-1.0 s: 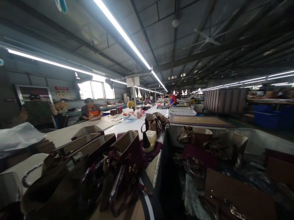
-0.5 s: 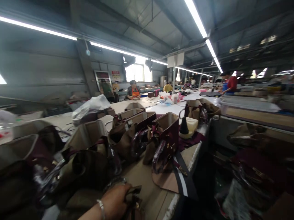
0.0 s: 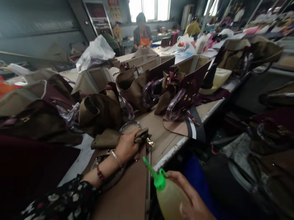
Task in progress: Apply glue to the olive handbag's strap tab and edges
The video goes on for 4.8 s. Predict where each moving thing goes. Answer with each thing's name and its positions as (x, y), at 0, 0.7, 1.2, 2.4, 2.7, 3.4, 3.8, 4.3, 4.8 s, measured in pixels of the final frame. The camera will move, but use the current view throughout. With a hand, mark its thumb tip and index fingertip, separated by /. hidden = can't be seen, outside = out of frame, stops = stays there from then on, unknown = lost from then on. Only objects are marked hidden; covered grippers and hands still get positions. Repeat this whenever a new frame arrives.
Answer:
brown handbag with olive lining: (125, 183) (122, 178) (123, 176) (126, 173) (126, 172) (125, 171) (125, 171) (125, 174) (124, 175)
glue squeeze bottle with green nozzle: (171, 199) (176, 155) (172, 148) (170, 140) (171, 145) (172, 153) (172, 155) (172, 157) (176, 177)
left hand: (137, 139)/(141, 137) (139, 132)/(143, 131) (138, 132)/(143, 131) (138, 133)/(141, 134) stops
right hand: (182, 207)/(164, 178) (175, 161)/(169, 146) (174, 149)/(165, 143) (175, 143)/(164, 141) (175, 147)/(164, 145) (174, 151)/(166, 152) (175, 155)/(164, 154) (176, 162)/(166, 161) (178, 173)/(171, 175)

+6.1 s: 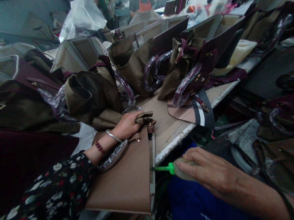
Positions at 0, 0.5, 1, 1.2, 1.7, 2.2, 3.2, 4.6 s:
brown handbag with olive lining: (125, 168) (124, 161) (122, 149) (96, 169) (102, 157) (95, 157) (79, 172) (77, 177)
glue squeeze bottle with green nozzle: (186, 169) (194, 172) (204, 175) (202, 175) (185, 151) (177, 144) (180, 162) (180, 168)

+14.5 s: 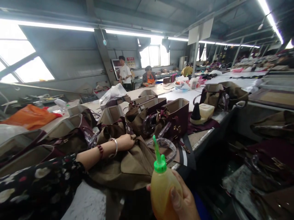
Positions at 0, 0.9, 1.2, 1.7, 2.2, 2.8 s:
brown handbag with olive lining: hidden (125, 182) (129, 182) (129, 180) (128, 183) (127, 189)
glue squeeze bottle with green nozzle: (165, 193) (155, 164) (174, 186) (179, 196) (178, 189) (177, 187)
right hand: (172, 187)/(162, 173) (160, 160)/(154, 159) (174, 182)/(171, 176) (178, 200)/(173, 184) (184, 193)/(173, 184) (184, 193)/(172, 183)

